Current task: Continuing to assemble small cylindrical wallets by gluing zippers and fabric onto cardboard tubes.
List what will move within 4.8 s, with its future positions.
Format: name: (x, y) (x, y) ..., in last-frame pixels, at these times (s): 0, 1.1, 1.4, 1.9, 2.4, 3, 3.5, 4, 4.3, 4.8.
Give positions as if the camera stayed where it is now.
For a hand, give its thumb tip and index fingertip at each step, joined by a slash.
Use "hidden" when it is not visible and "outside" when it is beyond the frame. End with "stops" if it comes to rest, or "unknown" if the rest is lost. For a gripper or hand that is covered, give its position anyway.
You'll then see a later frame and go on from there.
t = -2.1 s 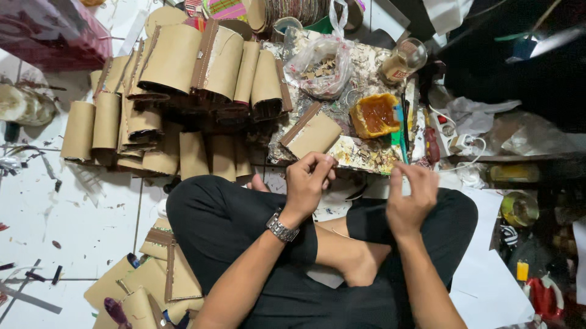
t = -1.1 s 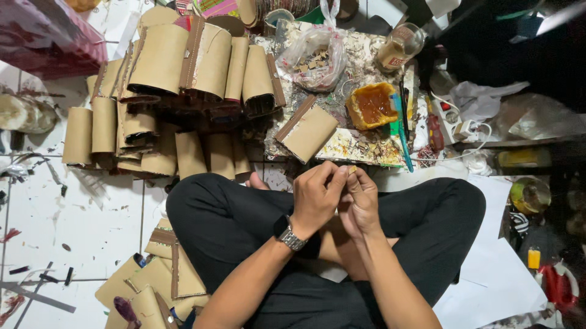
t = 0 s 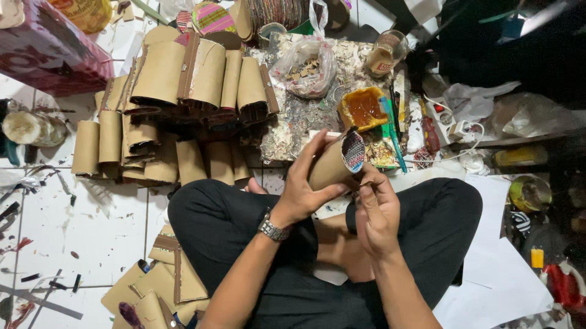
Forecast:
cardboard wallet tube with brown zipper: (335, 163) (331, 177) (328, 177) (328, 179) (329, 180) (338, 182) (344, 179) stops
small tan tab: (365, 186) (348, 192) (346, 188) (338, 171) (336, 169) hidden hidden hidden hidden hidden
left hand: (346, 191)/(322, 130) (322, 172)/(330, 154) (319, 165)/(322, 171) (328, 174)/(332, 171) (330, 179)/(336, 170) (335, 186)/(344, 169) (333, 186)/(345, 166) (334, 184)/(344, 161) stops
right hand: (366, 188)/(366, 190) (355, 193)/(357, 192) (346, 191)/(346, 188) (341, 174)/(345, 172) (339, 172)/(342, 170) (344, 173)/(350, 172) (346, 169)/(361, 171) (347, 168)/(370, 166) (345, 169)/(370, 160) (343, 169)/(370, 157)

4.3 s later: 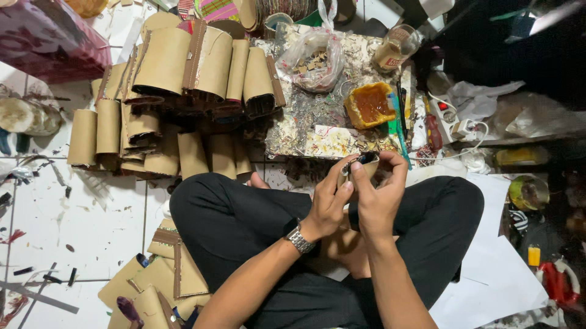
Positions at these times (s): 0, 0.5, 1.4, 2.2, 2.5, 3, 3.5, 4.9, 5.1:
right hand: (354, 165)/(379, 156) (352, 165)/(380, 153) (351, 165)/(371, 153) (352, 165)/(370, 151) (352, 168)/(368, 153) (350, 168)/(369, 151) (348, 168)/(367, 152) stops

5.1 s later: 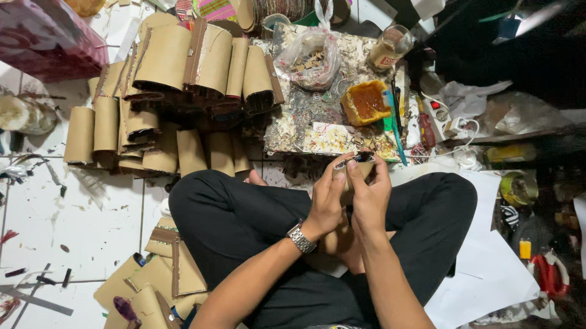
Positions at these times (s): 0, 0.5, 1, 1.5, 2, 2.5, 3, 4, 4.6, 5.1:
cardboard wallet tube with brown zipper: (352, 171) (351, 172) (346, 168) (343, 172) (344, 172) (348, 170) (340, 170) (327, 164) (342, 171) (331, 171)
left hand: (339, 173)/(350, 153) (338, 175)/(348, 157) (331, 167)/(338, 145) (338, 171)/(340, 147) (339, 173)/(339, 145) (341, 175)/(341, 146) (326, 169)/(331, 143) (309, 169)/(317, 141) (331, 181)/(338, 150) (322, 180)/(329, 141)
right hand: (348, 163)/(362, 152) (344, 167)/(361, 157) (353, 170)/(362, 147) (357, 171)/(348, 155) (359, 171)/(348, 156) (384, 171)/(373, 146) (406, 177)/(412, 153) (353, 182)/(351, 170) (351, 177)/(374, 147) (338, 196)/(366, 157)

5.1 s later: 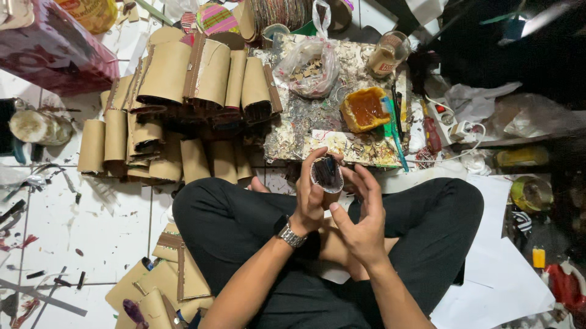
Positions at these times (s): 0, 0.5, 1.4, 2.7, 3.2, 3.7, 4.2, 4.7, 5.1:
cardboard wallet tube with brown zipper: (327, 180) (296, 174) (112, 132) stops
cardboard wallet tube with brown zipper: (193, 275) (193, 275) (193, 275) (183, 285) (238, 262) (323, 239) (320, 262) (339, 285) (338, 289)
left hand: (315, 189)/(324, 150) (268, 178)/(288, 149) (100, 133)/(97, 117) (160, 301)/(162, 314) (194, 294)/(193, 325) (285, 258)/(297, 255) (295, 289)/(296, 282) outside/(327, 302) outside/(339, 325)
right hand: (333, 204)/(361, 166) (338, 210)/(348, 186) (328, 214)/(331, 197) (328, 225)/(327, 211) (326, 266)/(319, 246) outside/(365, 247) (384, 303)/(363, 248) (381, 318)/(357, 256) outside/(373, 274)

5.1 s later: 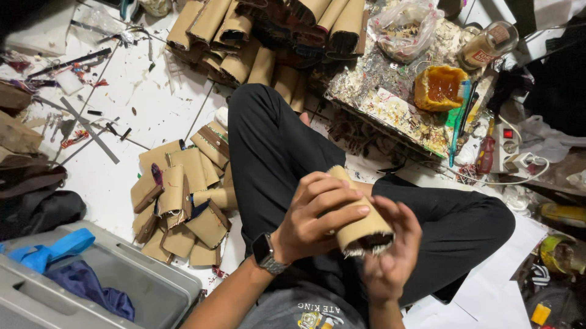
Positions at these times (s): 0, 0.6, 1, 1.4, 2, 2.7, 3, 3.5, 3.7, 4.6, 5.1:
teal toothbrush: (459, 123) (459, 123) (459, 123) (459, 123) (459, 123) (459, 123) (459, 123) (459, 123) (464, 118) (473, 107) (483, 109)
cardboard wallet tube with brown zipper: (355, 215) (396, 190) (400, 179) (379, 91) (364, 79) stops
small tan tab: hidden hidden hidden hidden (441, 127) (422, 131) (402, 135) (400, 121) (399, 119) stops
left hand: (352, 229)/(364, 208) (382, 238)/(388, 188) (401, 190)/(408, 143) (394, 88)/(384, 53) (378, 75)/(376, 55) (393, 110)/(406, 107) (405, 122)/(406, 121) (393, 118)/(390, 123) (391, 116)/(389, 121) (390, 112)/(389, 117) (387, 110)/(384, 121)
right hand: (385, 258)/(399, 207) (389, 206)/(451, 183) (398, 171)/(462, 152) (378, 166)/(404, 145) (434, 126)/(444, 115) (434, 128)/(446, 119) (407, 142)/(425, 122) (457, 129)/(476, 122) (456, 124)/(464, 120) (477, 115)/(479, 100) (500, 117)/(498, 103)

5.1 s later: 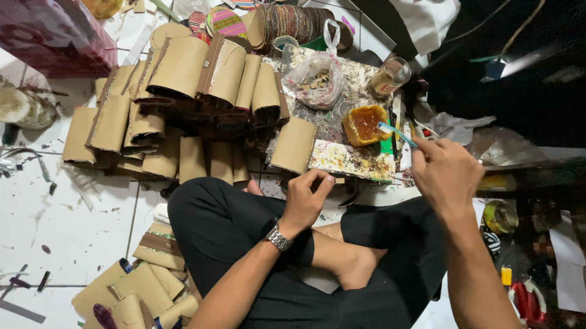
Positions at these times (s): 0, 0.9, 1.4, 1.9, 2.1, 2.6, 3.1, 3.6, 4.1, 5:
teal toothbrush: (405, 139) (369, 196) (367, 194) (369, 193) (364, 197) (381, 200) (369, 193) (372, 194) (362, 198) (380, 190)
right hand: (423, 151)/(416, 137) (378, 205)/(372, 195) (376, 203)/(374, 193) (378, 201)/(376, 192) (375, 205)/(373, 197) (391, 209)/(388, 199) (380, 200)/(379, 193) (382, 204)/(381, 194) (374, 207)/(373, 199) (391, 198)/(389, 191)

